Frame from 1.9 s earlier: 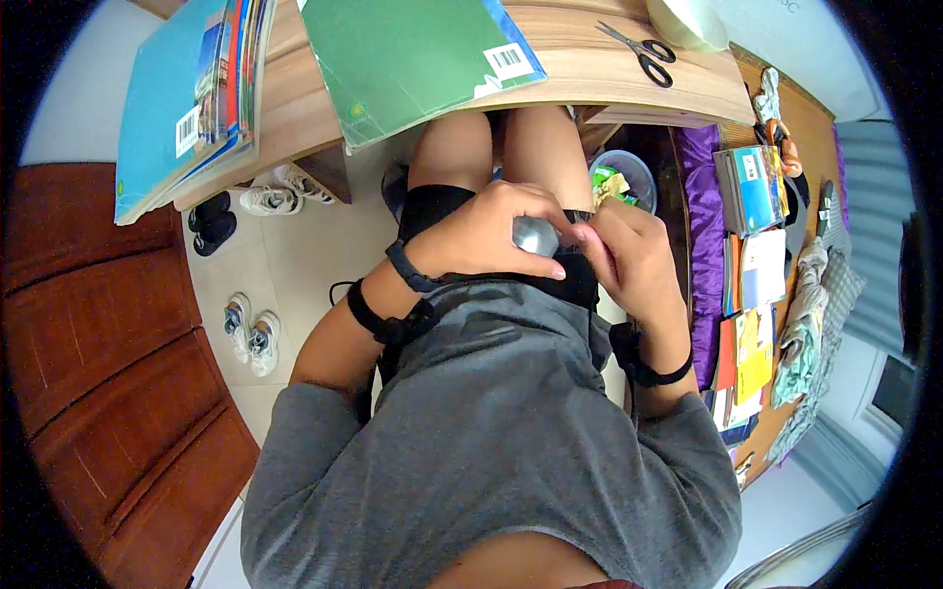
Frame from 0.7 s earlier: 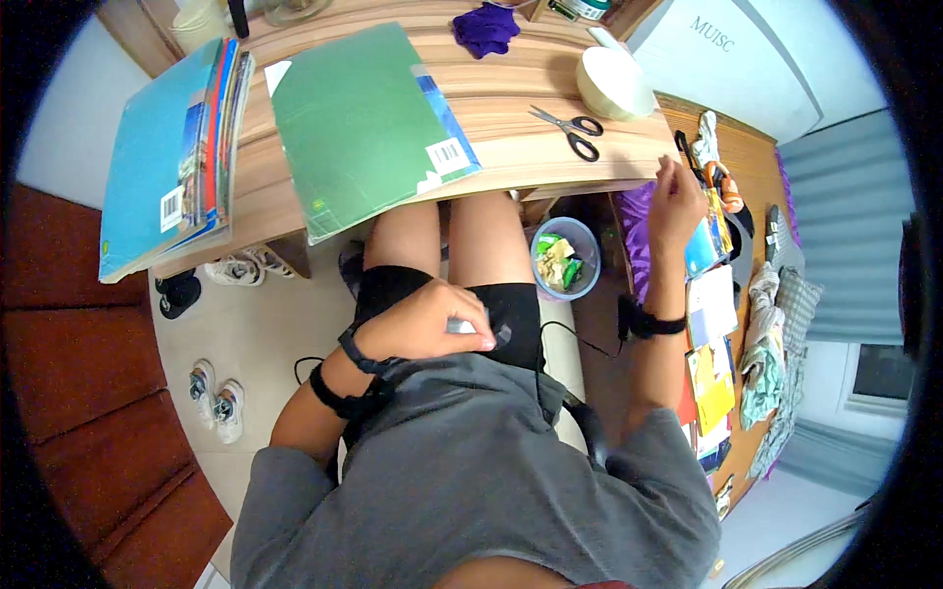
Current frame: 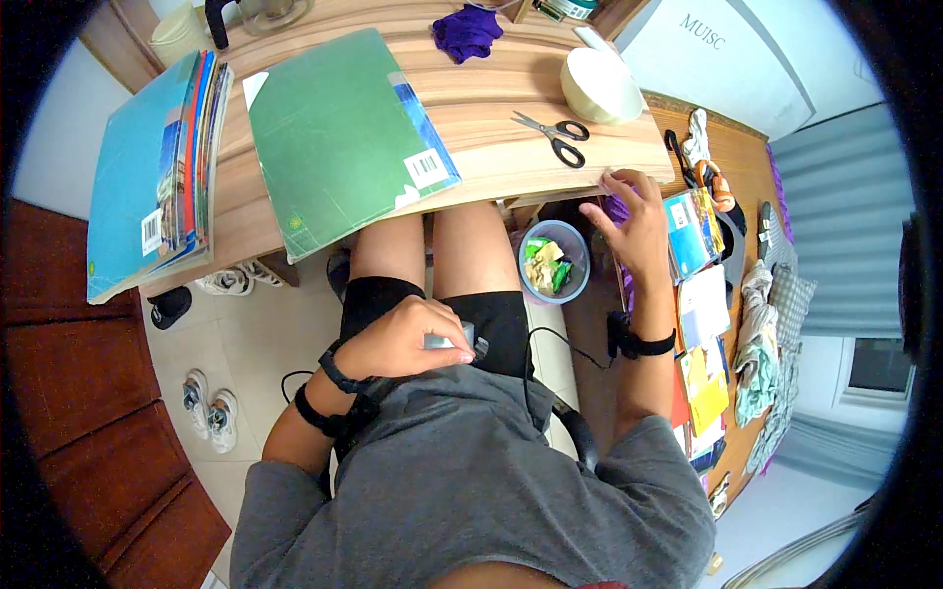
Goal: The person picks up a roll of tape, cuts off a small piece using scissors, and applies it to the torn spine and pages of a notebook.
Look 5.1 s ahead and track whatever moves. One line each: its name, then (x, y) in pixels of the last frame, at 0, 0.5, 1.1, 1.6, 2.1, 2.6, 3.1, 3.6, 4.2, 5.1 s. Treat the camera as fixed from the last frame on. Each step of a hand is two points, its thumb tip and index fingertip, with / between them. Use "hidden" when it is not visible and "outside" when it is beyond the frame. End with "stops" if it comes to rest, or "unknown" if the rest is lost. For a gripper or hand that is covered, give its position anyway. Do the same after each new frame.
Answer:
roll of clear tape: (449, 339) (446, 328) (418, 314) (417, 294) (419, 289) (417, 289) (419, 294) (427, 301) (450, 315) (444, 323)
black-handled scissors: (553, 135) (553, 135) (553, 135) (563, 128) (537, 140) (540, 166) (530, 271) (512, 244) (521, 246) (499, 266)
left hand: (466, 361)/(462, 356) (466, 336)/(468, 331) (440, 287)/(437, 280) (420, 267)/(423, 260) (416, 256)/(424, 253) (422, 259)/(428, 253) (424, 266)/(429, 258) (405, 245)/(409, 231) (396, 254)/(406, 247) (416, 245)/(424, 244)
right hand: (591, 200)/(608, 178) (527, 283)/(528, 258) (571, 158)/(570, 138) (588, 136)/(582, 118) (553, 160)/(567, 142) (561, 184)/(569, 159) (529, 263)/(511, 266) (490, 240)/(483, 242) (503, 251)/(502, 261) (490, 275)/(481, 283)

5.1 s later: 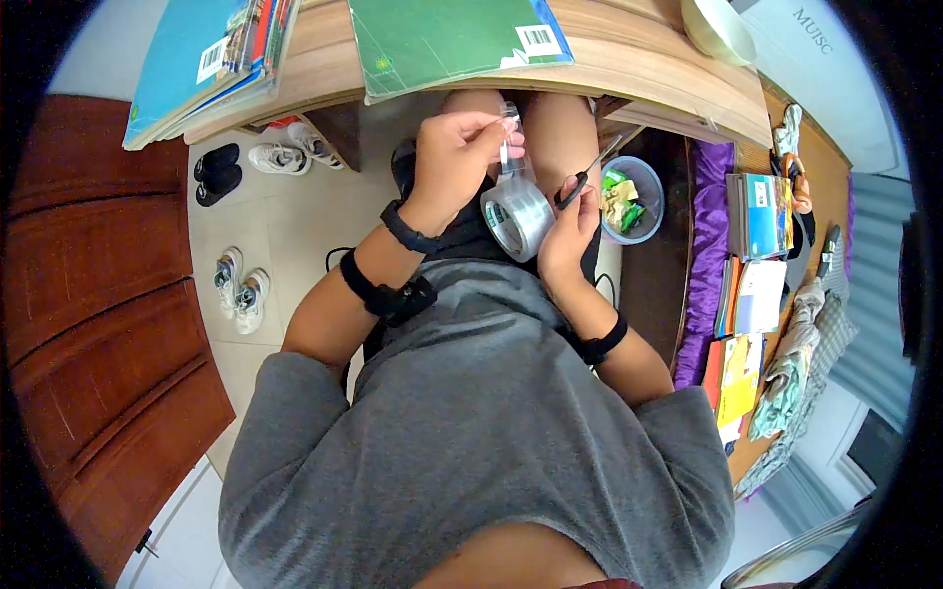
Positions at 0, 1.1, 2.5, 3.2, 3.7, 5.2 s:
roll of clear tape: (517, 216) (489, 188) (492, 186) (494, 188) hidden (500, 209)
black-handled scissors: (585, 174) (558, 189) (532, 179) (540, 190) (536, 191) (542, 202)
left hand: (508, 122)/(515, 126) (503, 148)/(508, 147) (508, 139)/(515, 145) (514, 146)/(521, 151) unknown
right hand: (575, 181)/(563, 188) (568, 215)/(580, 193) (549, 207)/(562, 166) (550, 220)/(567, 181) (547, 218)/(566, 183) (558, 226)/(572, 191)

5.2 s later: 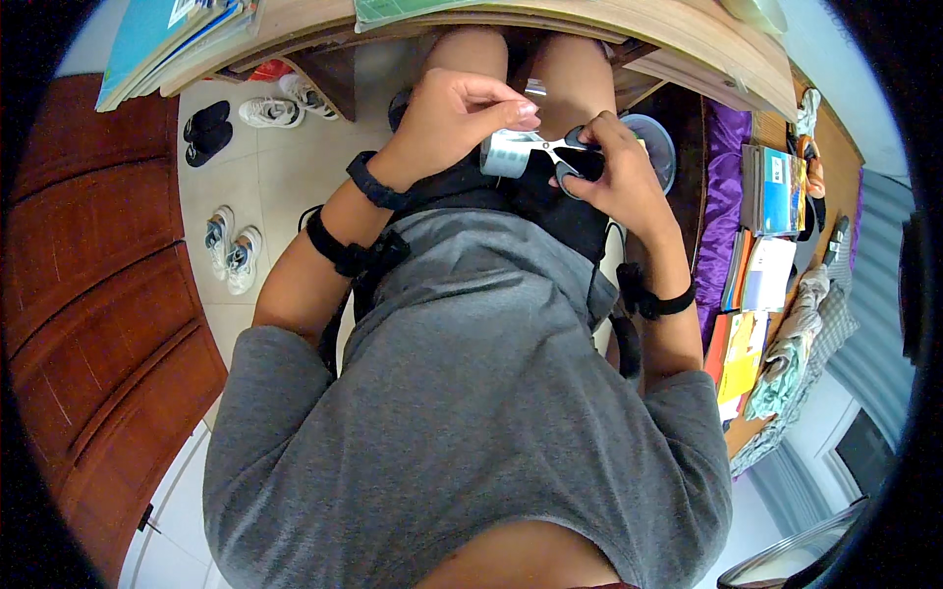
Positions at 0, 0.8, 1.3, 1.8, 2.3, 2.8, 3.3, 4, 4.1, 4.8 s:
roll of clear tape: (507, 153) (504, 159) (520, 159) stops
black-handled scissors: (554, 149) (536, 152) (568, 151) (713, 30) (685, 15) (679, 1) stops
green notebook: (442, 7) (442, 7) (442, 7) (442, 7) (442, 7) outside stops
short piece of clear tape: hidden hidden (522, 81) (520, 60) (517, 31) outside (546, 18) (547, 78) (552, 79) (555, 44)
left hand: (526, 108)/(533, 115) (514, 108)/(524, 115) (516, 102)/(522, 106) (610, 305)/(657, 212) (656, 260)/(742, 158) (479, 11)/outside (513, 21)/(479, 24) (506, 99)/(499, 98) (509, 99)/(491, 98) (528, 11)/(533, 45)
right hand: (570, 177)/(586, 140) (549, 174)/(569, 146) (577, 175)/(594, 145) (707, 43)/(732, 46) (697, 28)/(715, 29) (547, 36)/outside (552, 42)/(546, 10) (561, 73)/(557, 76) (566, 67)/(562, 72) (571, 61)/(569, 65)

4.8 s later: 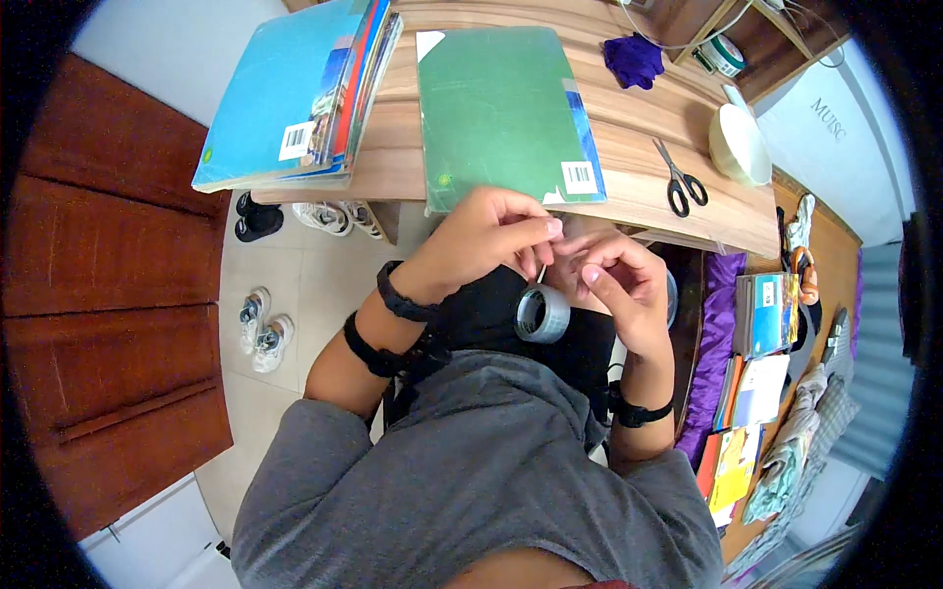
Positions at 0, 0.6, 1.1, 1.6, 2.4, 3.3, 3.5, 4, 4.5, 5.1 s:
short piece of clear tape: (572, 250) (564, 207) (561, 193) (562, 199) (562, 192) (568, 189) (566, 190) (560, 174) (561, 203) (578, 195)
left hand: (556, 223)/(557, 245) (563, 183)/(532, 187) (552, 178)/(513, 183) (551, 188)/(496, 183) (547, 181)/(502, 171) (537, 199)/(552, 180) (546, 201)/(555, 182) (556, 199)/(550, 177) (550, 210)/(551, 189) (559, 194)/(552, 185)
right hand: (581, 267)/(579, 269) (569, 218)/(572, 242) (569, 203)/(572, 231) (571, 201)/(575, 231) (570, 196)/(575, 225) (598, 189)/(575, 197) (607, 187)/(572, 183) (624, 183)/(572, 176) (649, 227)/(585, 208) (591, 217)/(603, 198)

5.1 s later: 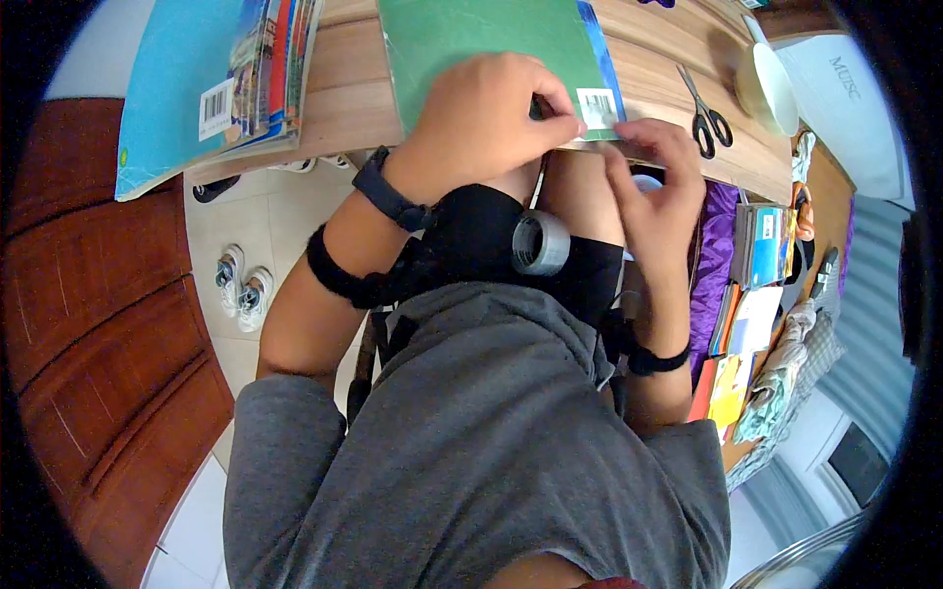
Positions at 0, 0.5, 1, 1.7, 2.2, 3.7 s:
short piece of clear tape: (594, 128) (580, 122) (587, 124) (592, 132) (582, 131) (568, 165)
left hand: (572, 128)/(560, 115) (572, 110)/(548, 103) (570, 116)/(550, 108) (570, 140)/(560, 122) (564, 150)/(561, 120) (533, 151)/(566, 136)
right hand: (608, 155)/(623, 133) (577, 155)/(589, 135) (575, 153)/(583, 133) (583, 157)/(603, 125) (579, 160)/(585, 138) (572, 191)/(570, 182)

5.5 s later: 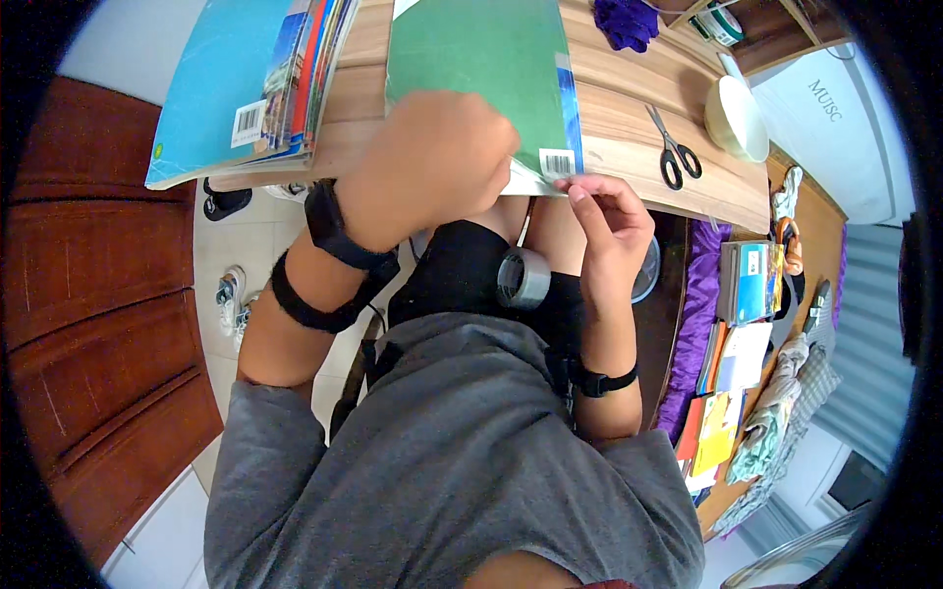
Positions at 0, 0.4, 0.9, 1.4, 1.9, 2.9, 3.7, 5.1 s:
green notebook: (483, 77) (481, 83) (480, 87) (483, 97) (485, 100) (485, 100) (511, 117) (538, 123)
left hand: (496, 162)/(486, 154) (491, 164)/(480, 158) (484, 176)/(499, 149) (501, 185)/(494, 157) (508, 183)/(487, 164) (515, 183)/(485, 158) (515, 117)/(496, 133) (667, 315)/(709, 285)
right hand: (570, 188)/(571, 181) (567, 184)/(566, 178) (566, 182)/(564, 176) (564, 184)/(562, 179) (562, 194)/(570, 176) (573, 186)/(568, 180) (592, 205)/(588, 191) (647, 247)/(636, 232)

